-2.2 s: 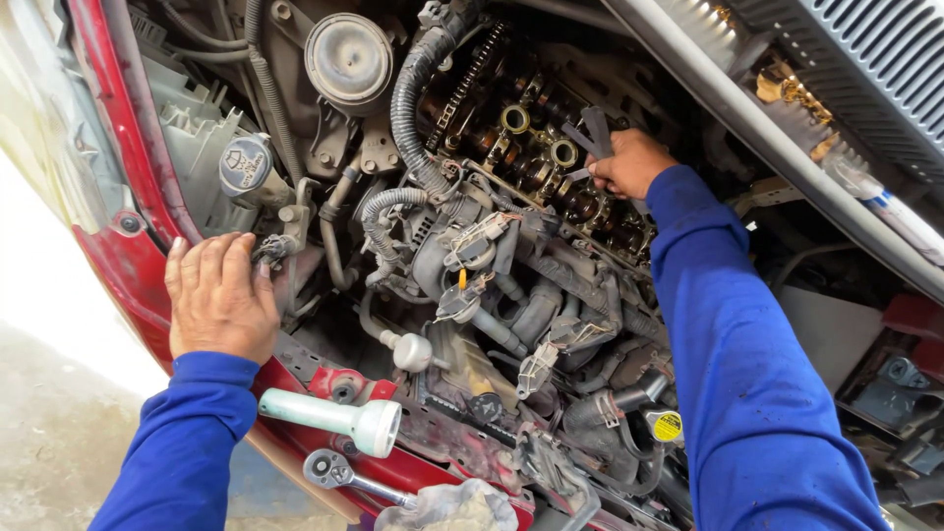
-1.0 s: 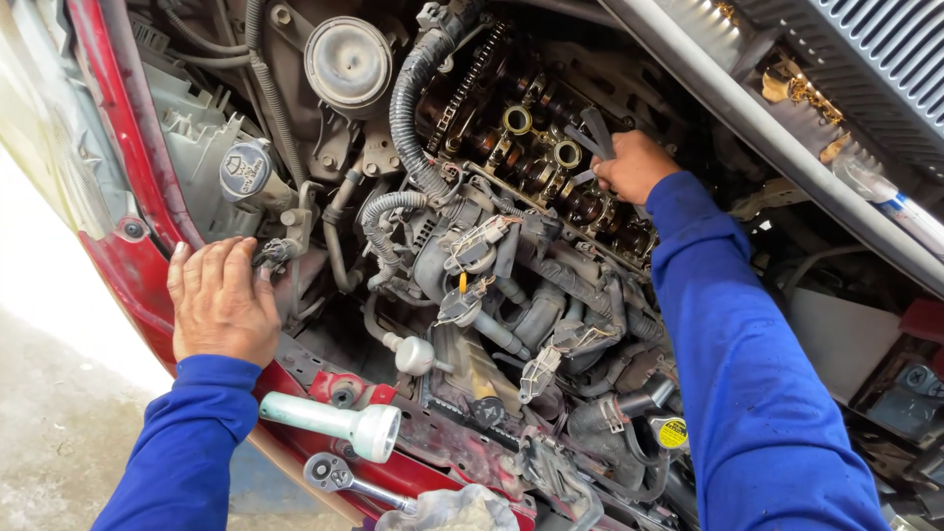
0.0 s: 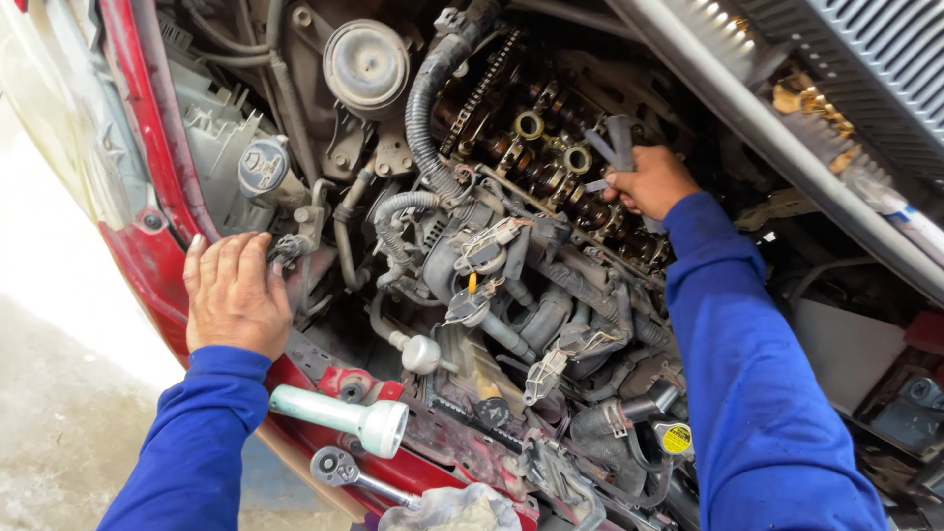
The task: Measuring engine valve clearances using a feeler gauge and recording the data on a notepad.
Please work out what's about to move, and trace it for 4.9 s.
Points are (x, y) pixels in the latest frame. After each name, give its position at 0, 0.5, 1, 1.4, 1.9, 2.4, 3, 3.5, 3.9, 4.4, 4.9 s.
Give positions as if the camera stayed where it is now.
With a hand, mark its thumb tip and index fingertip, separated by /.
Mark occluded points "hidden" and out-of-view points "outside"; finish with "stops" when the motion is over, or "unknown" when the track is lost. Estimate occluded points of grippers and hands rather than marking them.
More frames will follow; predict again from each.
metal feeler gauge: (621, 162) (653, 208) (640, 220) (632, 187) (600, 173) (591, 175) (587, 169) (585, 170) (631, 156) (663, 328) outside
left hand: (276, 270)/(267, 239) (280, 270)/(266, 239) (277, 273)/(268, 238) (275, 274)/(266, 238) (274, 274)/(265, 238) (273, 274)/(264, 239) (276, 268)/(263, 239) (276, 268)/(262, 239) (273, 269)/(261, 238) (267, 264)/(252, 238) outside
right hand: (614, 173)/(617, 174) (651, 195)/(641, 197) (635, 221)/(642, 226) (630, 193)/(636, 168) (596, 179)/(598, 174) (589, 181)/(589, 175) (587, 179)/(591, 167) (584, 179)/(586, 168) (627, 161)/(633, 152) (666, 327)/(671, 323) outside

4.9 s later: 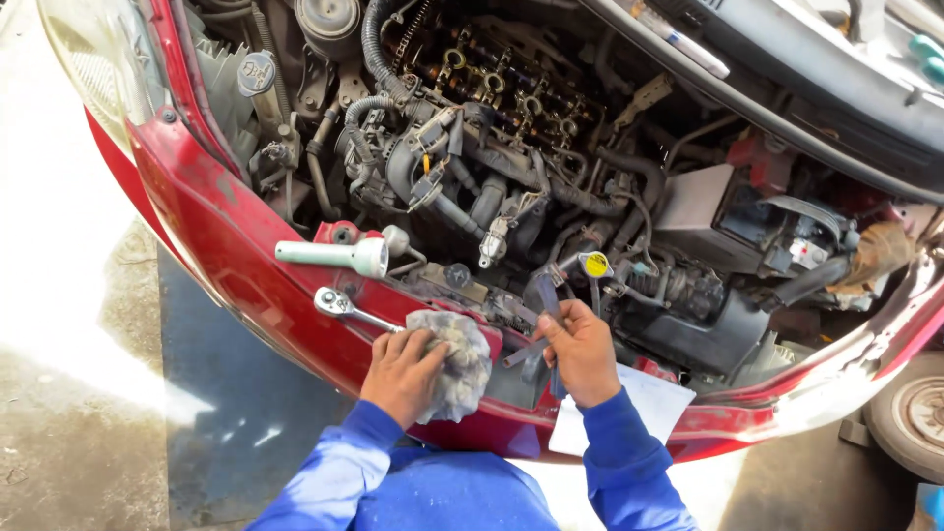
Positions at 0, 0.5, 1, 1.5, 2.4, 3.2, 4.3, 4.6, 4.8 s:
metal feeler gauge: (546, 332) (496, 386) (549, 447) (549, 498) outside outside (570, 467) (574, 450) (571, 449)
dirty grey rag: (447, 361) (455, 403) (448, 347) (431, 359) stops
silver pen: hidden (612, 424) (612, 424) (612, 424) (612, 424) (612, 424) (677, 435) (661, 437) (659, 440)
left hand: (437, 366)/(446, 349) (472, 406)/(465, 376) (450, 378)/(438, 352) (520, 486)/(514, 501) outside/(556, 495) outside (581, 467)/(581, 477) (586, 456)/(583, 458) (581, 453)/(580, 458)
right hand: (544, 317)/(546, 319) (495, 403)/(493, 403) (554, 428)/(551, 430) (560, 484)/(554, 472) (554, 529)/(560, 520) outside (645, 413)/(651, 403) (624, 409)/(628, 412) (622, 412)/(626, 416)

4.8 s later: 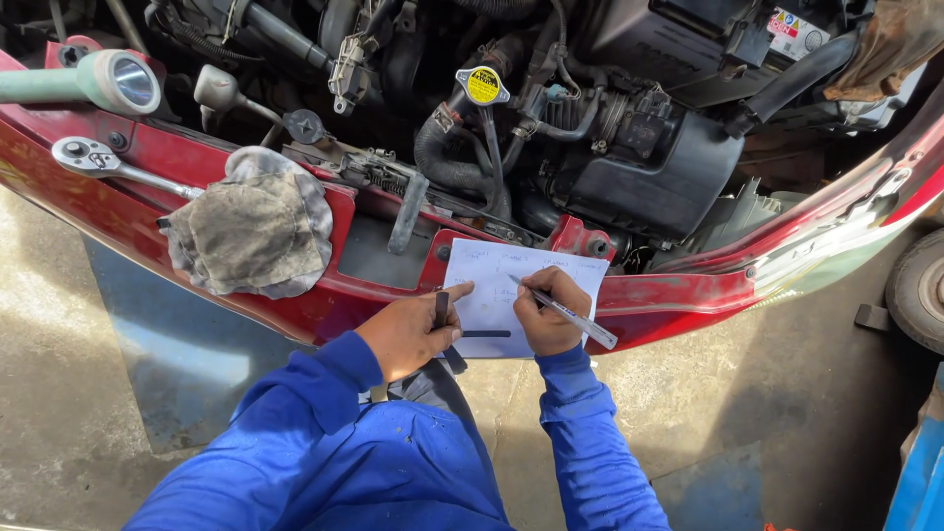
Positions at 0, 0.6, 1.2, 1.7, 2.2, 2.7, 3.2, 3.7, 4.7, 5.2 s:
metal feeler gauge: (445, 329) (446, 327) (446, 326) (445, 322) (336, 334) (274, 349) (276, 292) outside outside outside
silver pen: (563, 311) (562, 311) (567, 310) (598, 319) (517, 288) (503, 299) (486, 312) stops
left hand: (457, 333)/(458, 340) (458, 330)/(463, 339) (458, 330)/(462, 337) (454, 325)/(456, 331) (330, 312)/(341, 313) (245, 327)/(274, 331) (170, 299)/(254, 255) outside outside outside
right hand: (526, 284)/(529, 287) (525, 281)/(529, 287) (532, 282)/(536, 289) (558, 291)/(562, 292) (531, 304)/(535, 297) (424, 347)/(443, 305) (309, 305)/(313, 282) outside outside outside

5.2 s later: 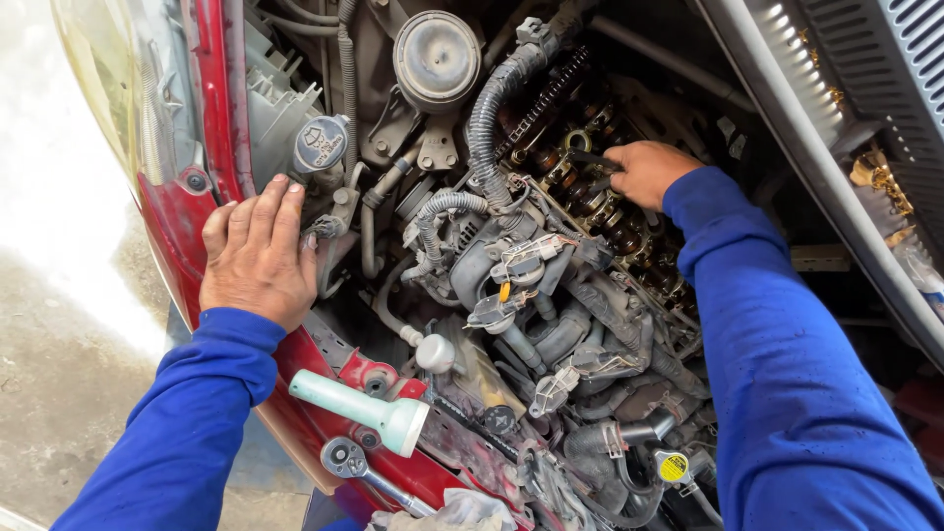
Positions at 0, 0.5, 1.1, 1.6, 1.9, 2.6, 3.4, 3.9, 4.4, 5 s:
metal feeler gauge: (599, 162) (597, 168) (627, 171) (627, 163) (690, 167) (462, 434) outside outside outside outside
left hand: (310, 238)/(297, 188) (309, 238)/(296, 188) (306, 242)/(293, 187) (303, 237)/(295, 190) (310, 245)/(299, 194) (301, 263)/(287, 222) outside outside outside outside
right hand: (610, 179)/(602, 176) (607, 182)/(604, 176) (628, 184)/(633, 187) (639, 163)/(651, 166) (673, 169)/(674, 172) (472, 404)/(464, 422) outside outside outside outside

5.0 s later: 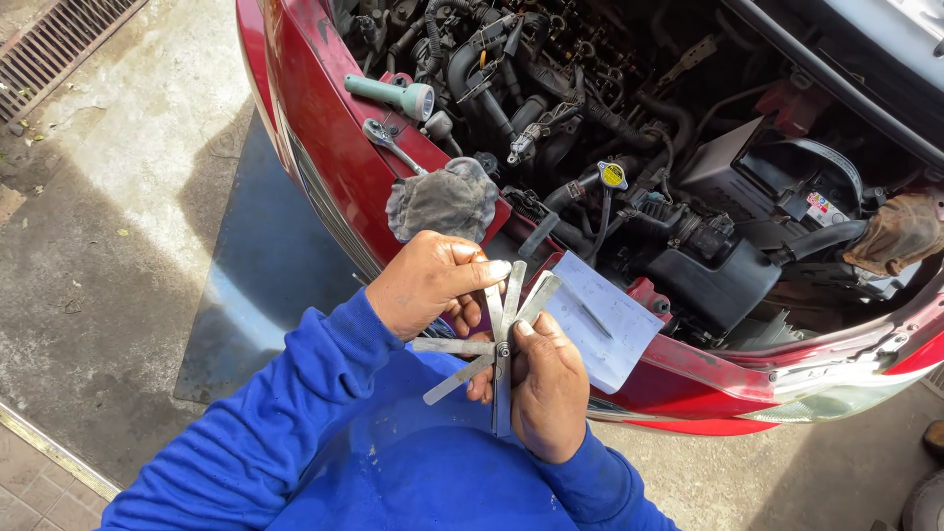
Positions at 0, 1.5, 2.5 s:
metal feeler gauge: (500, 347) (488, 301) (488, 291)
left hand: (504, 270)/(491, 297) (500, 227)/(485, 243) (436, 301)/(444, 302)
right hand: (520, 328)/(498, 326) (504, 286)/(479, 272) (491, 287)/(485, 282)

